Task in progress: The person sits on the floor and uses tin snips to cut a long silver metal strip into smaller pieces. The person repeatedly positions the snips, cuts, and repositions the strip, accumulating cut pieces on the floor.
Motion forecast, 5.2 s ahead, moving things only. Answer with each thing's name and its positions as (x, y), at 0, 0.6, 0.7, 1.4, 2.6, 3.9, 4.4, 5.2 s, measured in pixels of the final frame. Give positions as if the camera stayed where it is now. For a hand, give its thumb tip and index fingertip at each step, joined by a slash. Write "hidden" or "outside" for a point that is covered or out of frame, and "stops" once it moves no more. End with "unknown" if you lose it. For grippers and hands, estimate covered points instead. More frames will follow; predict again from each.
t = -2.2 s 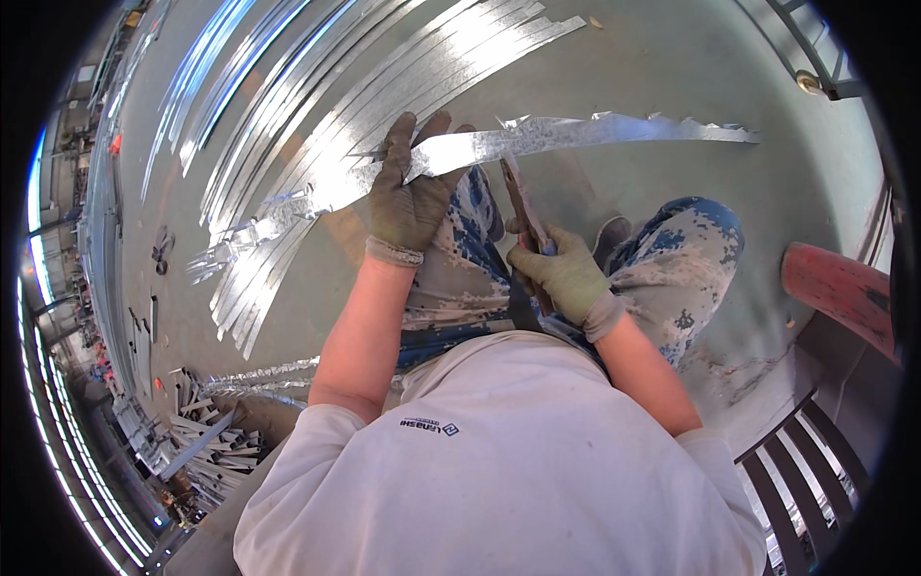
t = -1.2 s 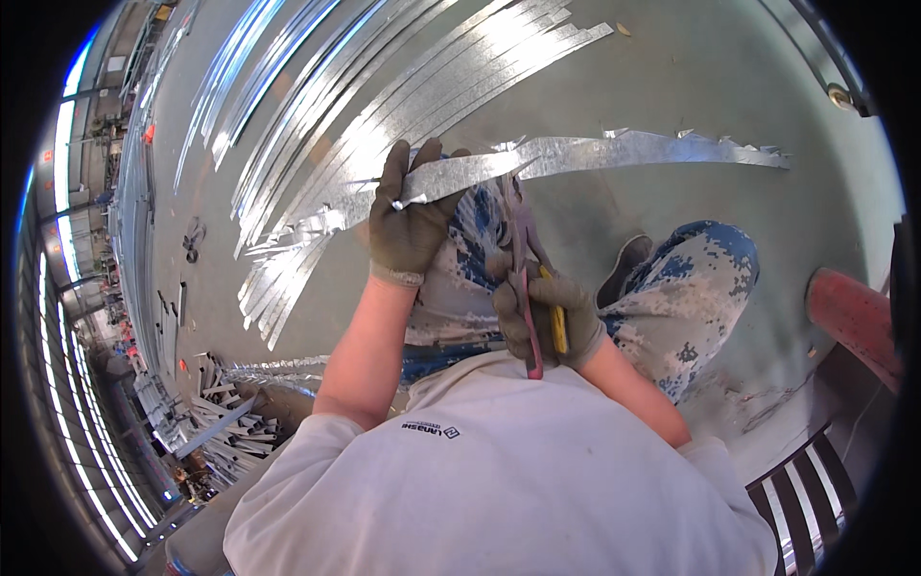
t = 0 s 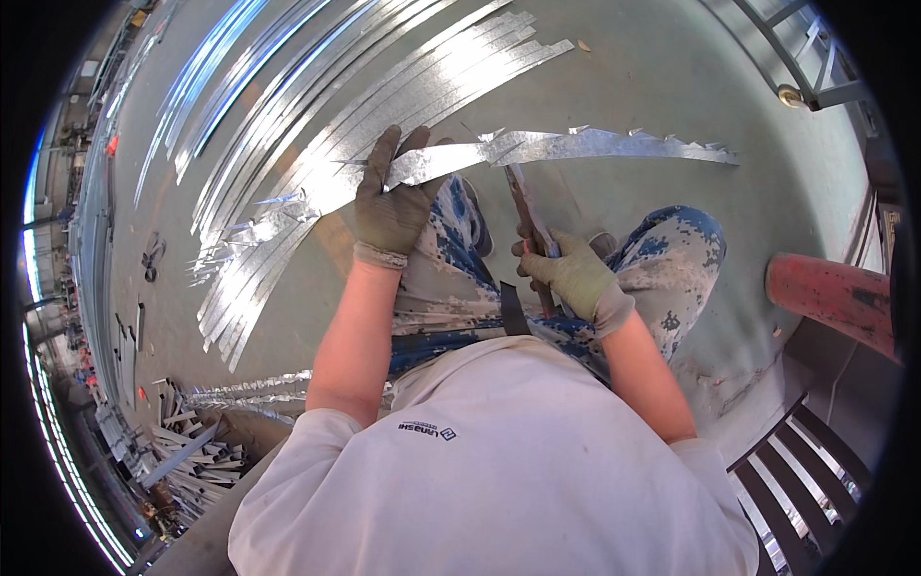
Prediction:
long notched silver metal strip: (463, 154) (466, 154) (466, 155) (466, 161) (469, 160) (452, 167) stops
snips with red and yellow handles: (531, 228) (531, 224) (533, 225) (532, 223) (535, 224) (544, 247) (533, 242) (525, 244)
left hand: (362, 162)/(397, 127) (362, 168)/(392, 130) (362, 169)/(391, 130) (359, 177)/(383, 138) (370, 173)/(382, 138) (355, 172)/(381, 140) (359, 170)/(386, 134) (364, 167)/(383, 143)
right hand: (521, 263)/(520, 241) (522, 257)/(516, 242) (524, 258)/(517, 244) (530, 263)/(517, 247) (526, 255)/(520, 248) (540, 279)/(517, 260) (527, 272)/(508, 254) (526, 264)/(491, 250)

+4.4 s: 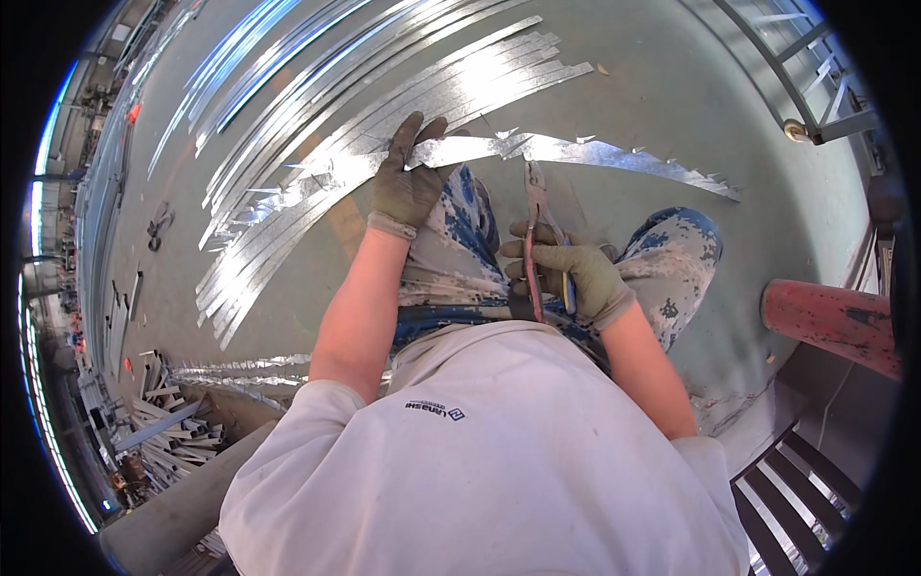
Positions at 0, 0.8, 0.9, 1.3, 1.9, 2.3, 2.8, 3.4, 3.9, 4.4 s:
long notched silver metal strip: (472, 147) (474, 151) (474, 150) (468, 151) (426, 160) (402, 178) (434, 160) (449, 152) (436, 152) (445, 147)
snips with red and yellow handles: (543, 223) (536, 221) (534, 219) (596, 220) (607, 172) (578, 173) (563, 150) (553, 134) (551, 209) (500, 223)
left hand: (391, 140)/(418, 115) (394, 140)/(415, 121) (394, 139)/(416, 120) (404, 135)/(424, 120) (343, 153)/(376, 133) (321, 187)/(356, 163) (342, 210)/(381, 173) (415, 139)/(440, 134) (386, 151)/(432, 126) (364, 149)/(430, 120)
right hand: (535, 249)/(518, 235) (536, 238)/(504, 227) (531, 239)/(503, 226) (593, 216)/(580, 191) (613, 164)/(600, 141) (574, 167)/(566, 145) (550, 143)/(543, 121) (541, 143)/(528, 129) (533, 232)/(529, 199) (489, 258)/(488, 236)

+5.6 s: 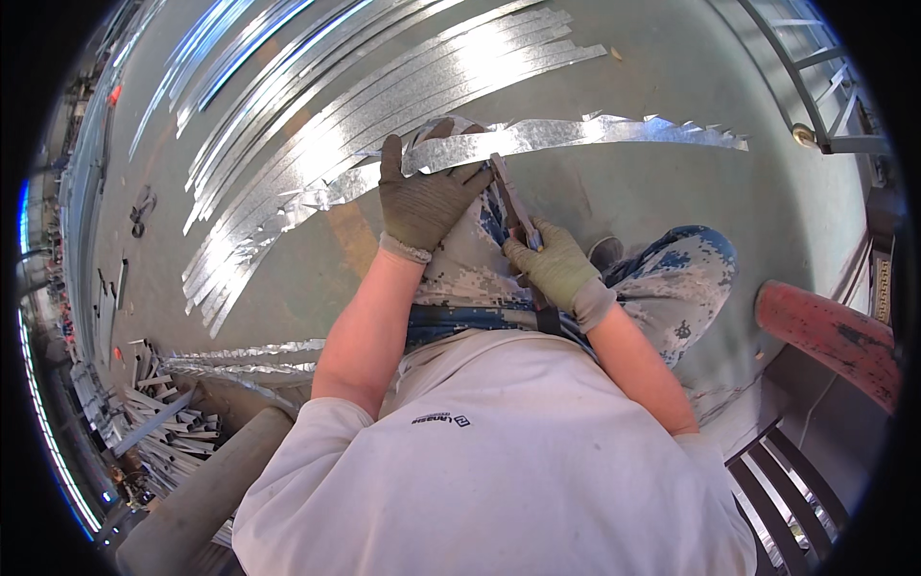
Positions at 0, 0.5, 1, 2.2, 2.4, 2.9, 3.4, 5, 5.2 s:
snips with red and yellow handles: (518, 219) (515, 217) (522, 220) (539, 227) (540, 223) (544, 220) (547, 216) (539, 227) (590, 242)
right hand: (505, 245)/(508, 237) (506, 256)/(504, 246) (535, 259)/(493, 245) (530, 259)/(519, 238) (531, 258)/(524, 239) (534, 258)/(531, 238) (538, 252)/(533, 231) (541, 267)/(510, 235) (587, 258)/(567, 220)

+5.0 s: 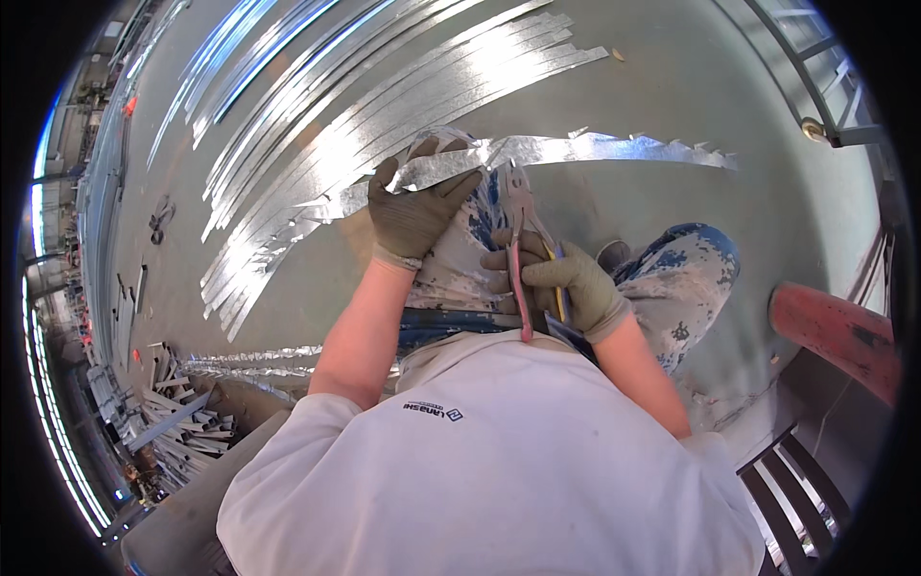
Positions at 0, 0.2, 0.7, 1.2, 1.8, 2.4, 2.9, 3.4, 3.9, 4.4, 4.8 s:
long notched silver metal strip: (463, 160) (454, 160) (423, 199) (389, 215) (379, 208) (428, 184) (442, 173) (403, 189) (405, 176) (437, 165) (435, 155)
snips with red and yellow handles: (527, 233) (581, 247) (652, 184) (634, 184) (618, 156) (607, 153) (613, 146) (612, 148) (612, 141) (649, 138) (519, 224)
left hand: (390, 164)/(438, 138) (382, 167)/(425, 139) (367, 198)/(409, 178) (320, 226)/(368, 202) (304, 227)/(345, 197) (356, 210)/(394, 168) (378, 173)/(427, 149) (330, 216)/(409, 161) (343, 177)/(415, 142) (342, 171)/(401, 152) (344, 169)/(395, 139)
right hand: (526, 273)/(501, 242) (576, 264)/(560, 226) (646, 182)/(640, 158) (627, 177)/(621, 159) (602, 161)/(599, 126) (593, 162)/(593, 123) (598, 156)/(595, 119) (603, 158)/(600, 125) (602, 149)/(597, 119) (636, 148)/(629, 119) (515, 268)/(512, 240)

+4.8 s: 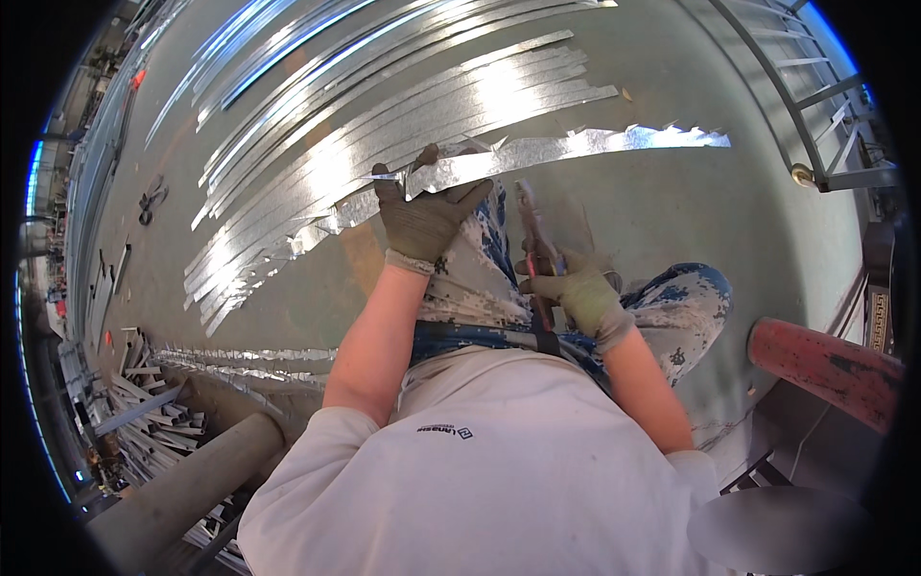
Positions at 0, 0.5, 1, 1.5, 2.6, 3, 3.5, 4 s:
snips with red and yellow handles: (537, 242) (517, 240) (518, 236) (517, 238) (521, 239) (519, 240) (547, 238) (537, 234)
right hand: (531, 282)/(527, 257) (513, 270)/(513, 250) (512, 262)/(518, 238) (507, 263)/(508, 256) (542, 270)/(489, 251) (540, 273)/(489, 248) (541, 275)/(533, 254) (532, 261)/(530, 247)

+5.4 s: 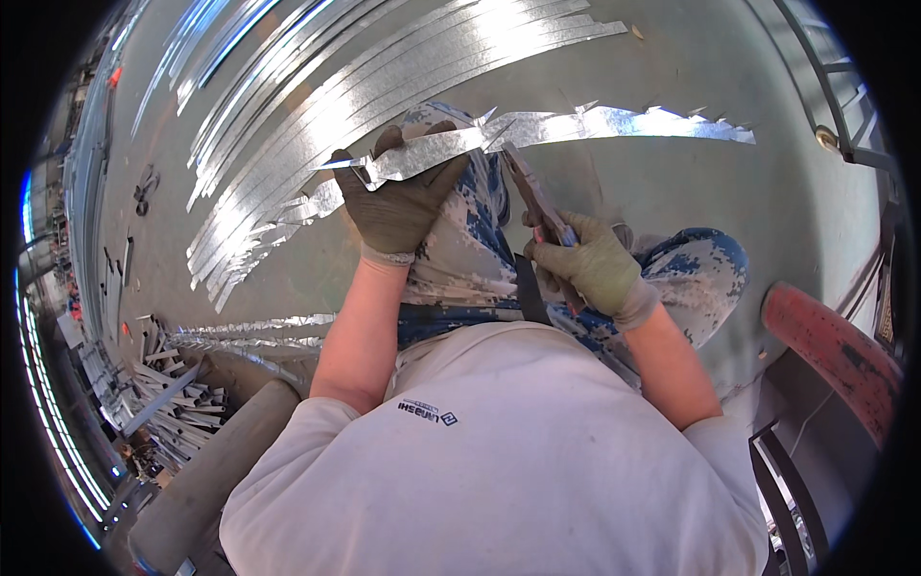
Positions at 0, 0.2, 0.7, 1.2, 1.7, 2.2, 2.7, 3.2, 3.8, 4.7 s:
long notched silver metal strip: (453, 143) (456, 148) (457, 141) (455, 139) (456, 141) (455, 150) (450, 136) (438, 148) (406, 180) (387, 168)
snips with red and yellow handles: (538, 210) (541, 210) (534, 204) (533, 204) (537, 207) (541, 217) (537, 220) (596, 215) (662, 167) (569, 157)
left hand: (338, 158)/(391, 136) (343, 152)/(391, 148) (342, 156)/(401, 121) (345, 158)/(404, 119) (336, 155)/(394, 119) (445, 167)/(433, 123) (332, 161)/(376, 125) (326, 168)/(383, 135) (314, 190)/(372, 159) (267, 233)/(288, 196)
right hand: (533, 252)/(526, 237) (539, 249)/(533, 236) (523, 242)/(521, 231) (523, 239)/(523, 227) (528, 249)/(523, 234) (542, 254)/(514, 243) (536, 260)/(513, 232) (592, 219)/(577, 184) (667, 159)/(657, 122) (554, 172)/(546, 139)

